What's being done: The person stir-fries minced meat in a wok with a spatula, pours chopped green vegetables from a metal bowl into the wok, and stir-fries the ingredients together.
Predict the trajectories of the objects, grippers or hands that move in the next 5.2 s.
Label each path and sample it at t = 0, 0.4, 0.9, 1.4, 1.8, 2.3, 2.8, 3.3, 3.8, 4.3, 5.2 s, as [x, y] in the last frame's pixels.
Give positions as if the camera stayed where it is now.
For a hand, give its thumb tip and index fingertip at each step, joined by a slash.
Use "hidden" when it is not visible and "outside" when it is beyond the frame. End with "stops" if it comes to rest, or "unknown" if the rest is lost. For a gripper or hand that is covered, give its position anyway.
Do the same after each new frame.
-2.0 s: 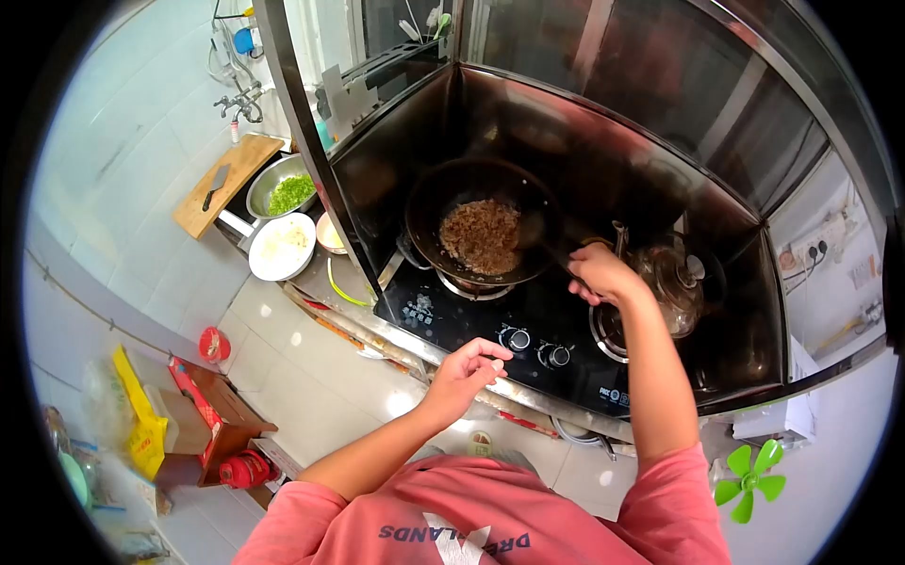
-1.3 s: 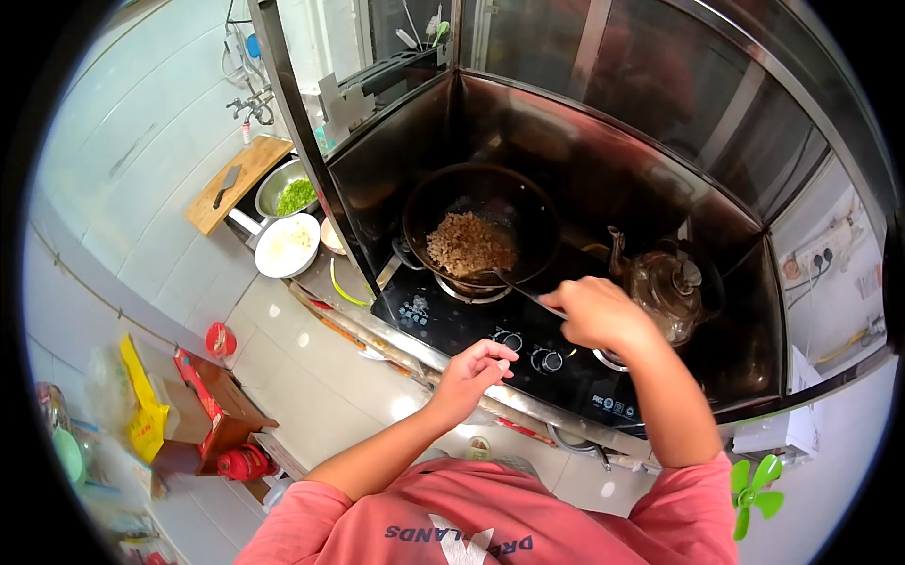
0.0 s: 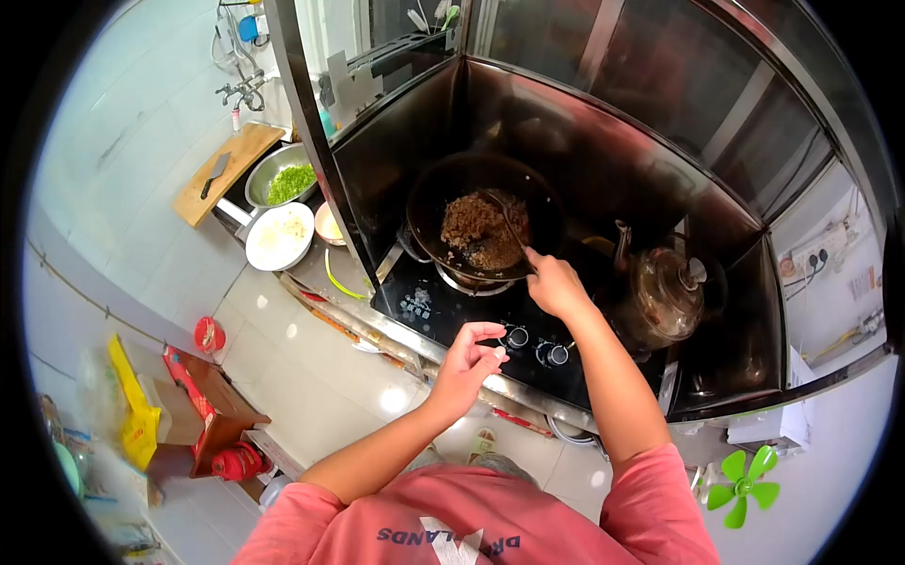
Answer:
metal spatula: [511, 226] [530, 273] [538, 232] [524, 272] [529, 241] [535, 256] [517, 259] [520, 254] [521, 224] [548, 268] [550, 235]
left hand: [502, 350]/[500, 330] [539, 345]/[537, 330] [556, 350]/[557, 375] [552, 357]/[544, 385] unknown
right hand: [538, 280]/[531, 252] [588, 321]/[583, 296] [562, 273]/[569, 275] [567, 316]/[574, 315] [546, 276]/[556, 278] [559, 294]/[568, 293] [553, 297]/[558, 295] [564, 296]/[553, 268] [545, 246]/[546, 254] [623, 316]/[600, 295] [582, 274]/[577, 258]

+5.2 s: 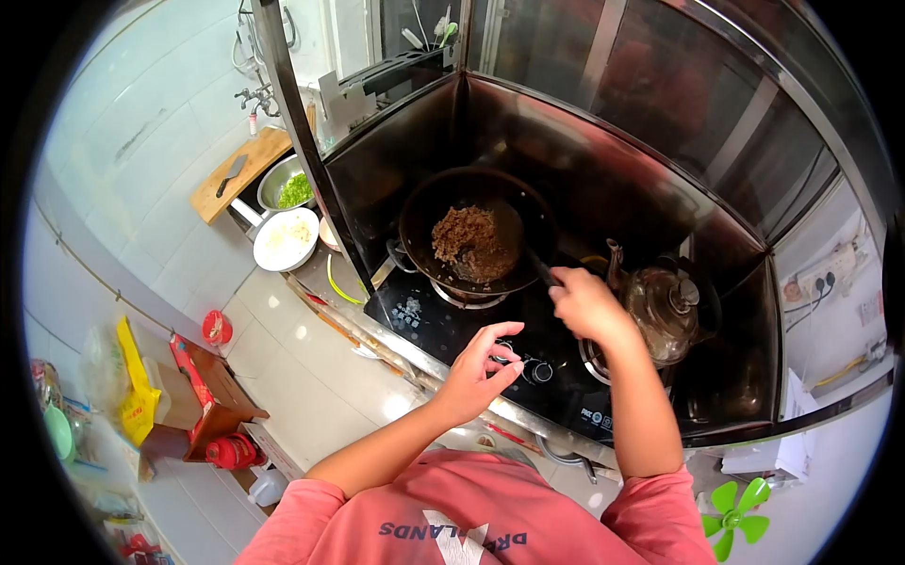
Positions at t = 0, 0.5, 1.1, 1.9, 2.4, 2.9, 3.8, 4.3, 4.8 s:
metal spatula: [526, 250] [486, 239] [496, 270] [504, 267] [479, 270] [480, 264] [498, 267] [483, 268] [512, 265]
left hand: [517, 368]/[518, 327] [503, 366]/[504, 332] [512, 361]/[512, 329] [520, 370]/[522, 342] [517, 373]/[518, 347] stops
right hand: [555, 291]/[554, 275] [516, 276]/[509, 266] [551, 329]/[546, 297] [530, 312]/[530, 289] [518, 323]/[516, 299] [517, 324]/[516, 295] [528, 316]/[527, 290] [524, 323]/[519, 297] [536, 314]/[538, 293]

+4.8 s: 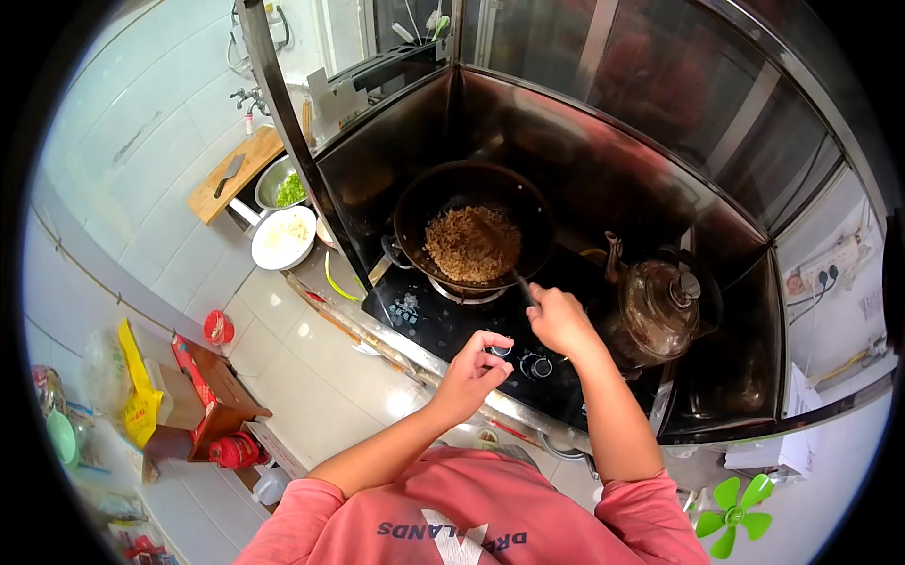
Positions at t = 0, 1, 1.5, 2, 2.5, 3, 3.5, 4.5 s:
metal spatula: [508, 260] [500, 250] [505, 241] [493, 231] [490, 224] [523, 267] [526, 281] [546, 240]
left hand: [505, 372]/[508, 345] [501, 360]/[499, 331] [496, 363]/[496, 336] [500, 352]/[498, 320] [499, 347]/[496, 312] [513, 351]/[512, 322] [511, 355]/[511, 328] [515, 353]/[516, 322]
right hand: [533, 310]/[535, 288] [551, 283]/[539, 270] [556, 274]/[546, 275] [519, 263]/[516, 262] [513, 254]/[513, 242] [602, 309]/[575, 293] [588, 307]/[569, 290] [573, 284]/[572, 291]

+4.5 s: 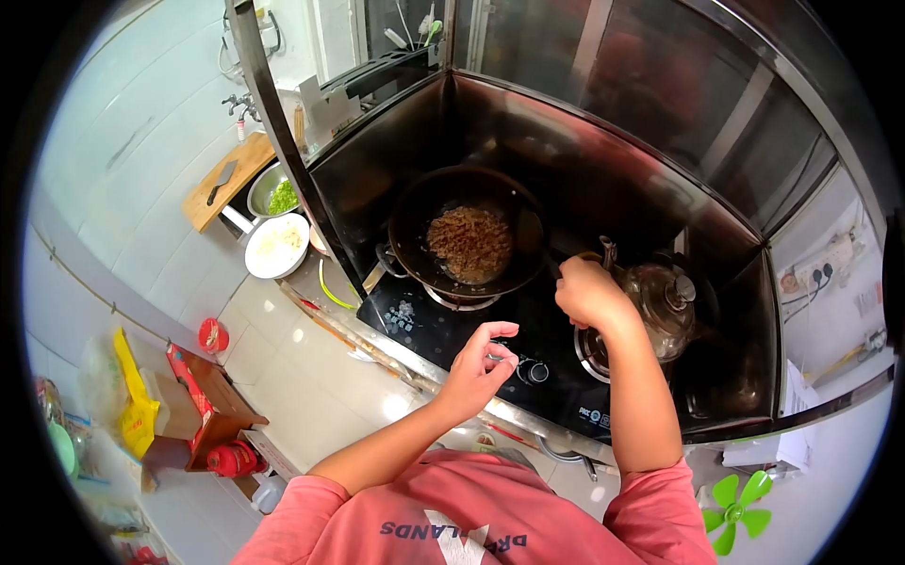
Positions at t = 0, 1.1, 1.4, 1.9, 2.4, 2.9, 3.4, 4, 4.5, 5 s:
metal spatula: [542, 247] [480, 262] [507, 282] [514, 269] [491, 263] [483, 241] [483, 280] [499, 243] [475, 289] [483, 250]
left hand: [512, 361]/[513, 331] [495, 351]/[489, 310] [531, 367]/[531, 318] [543, 368]/[540, 312] [501, 366]/[498, 307] [475, 365]/[472, 307] unknown
right hand: [569, 292]/[569, 298] [509, 302]/[510, 284] [583, 334]/[569, 319] [563, 315]/[553, 303] [519, 310]/[521, 296] [496, 287]/[495, 279] [560, 350]/[531, 314] [518, 298]/[512, 265] [538, 351]/[514, 324] [509, 299]/[500, 267]

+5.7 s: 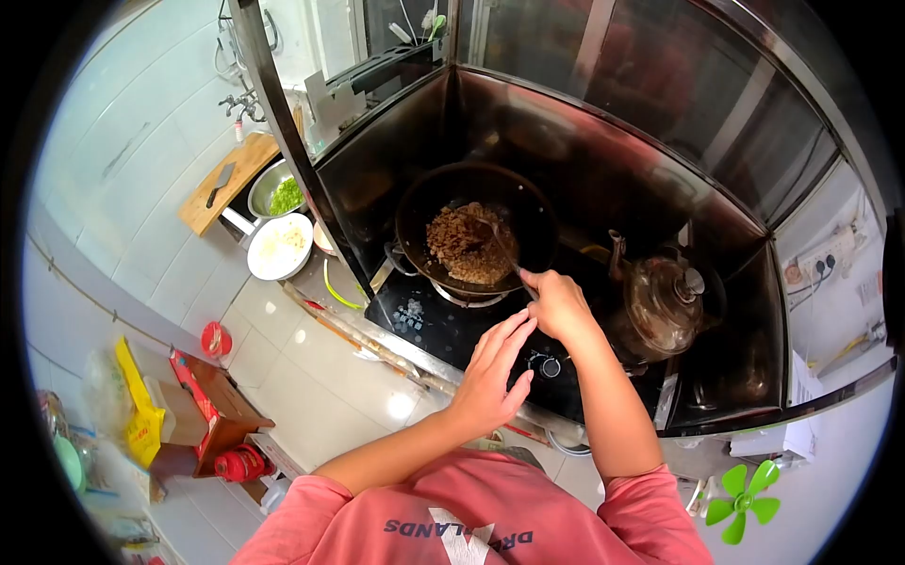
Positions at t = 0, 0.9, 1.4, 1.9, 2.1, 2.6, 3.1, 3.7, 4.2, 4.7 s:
metal spatula: [503, 249] [512, 267] [520, 252] [504, 238] [517, 234] [483, 253] [539, 278] [506, 273] [538, 246] [503, 232]
right hand: [534, 307]/[524, 271] [554, 311]/[540, 286] [567, 288]/[558, 269] [536, 259]/[530, 258] [567, 273]/[551, 250] [524, 294]/[505, 268] [615, 313]/[585, 295] [534, 297]/[528, 275] [567, 263]/[560, 265] [536, 278]/[525, 252]

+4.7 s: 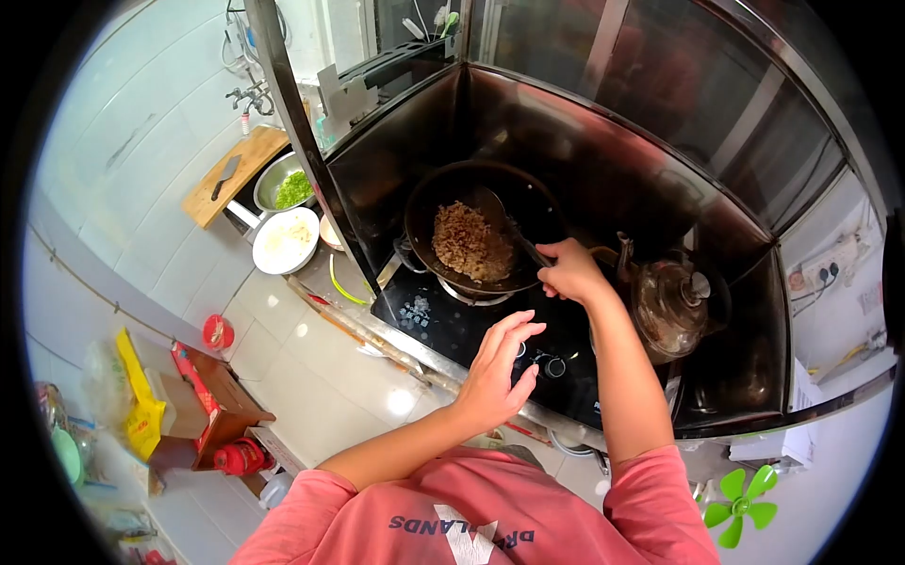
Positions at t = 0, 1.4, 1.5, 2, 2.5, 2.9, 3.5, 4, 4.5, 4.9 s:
metal spatula: [513, 232] [483, 263] [495, 260] [505, 262] [539, 257] [502, 233] [523, 269] [500, 265] [531, 248] [530, 228]
left hand: [533, 369]/[541, 328] [538, 366]/[545, 322] [539, 368]/[551, 322] [542, 369]/[555, 323] [550, 371]/[563, 322] [557, 363]/[563, 314] [548, 374]/[561, 324] [526, 363]/[527, 309] unknown
right hand: [545, 279]/[535, 252] [536, 331]/[525, 299] [533, 319]/[525, 287] [542, 323]/[536, 294] [558, 311]/[559, 280] [534, 279]/[524, 247] [572, 309]/[571, 302] [535, 291]/[525, 265] [558, 261]/[559, 266] [570, 263]/[558, 240]

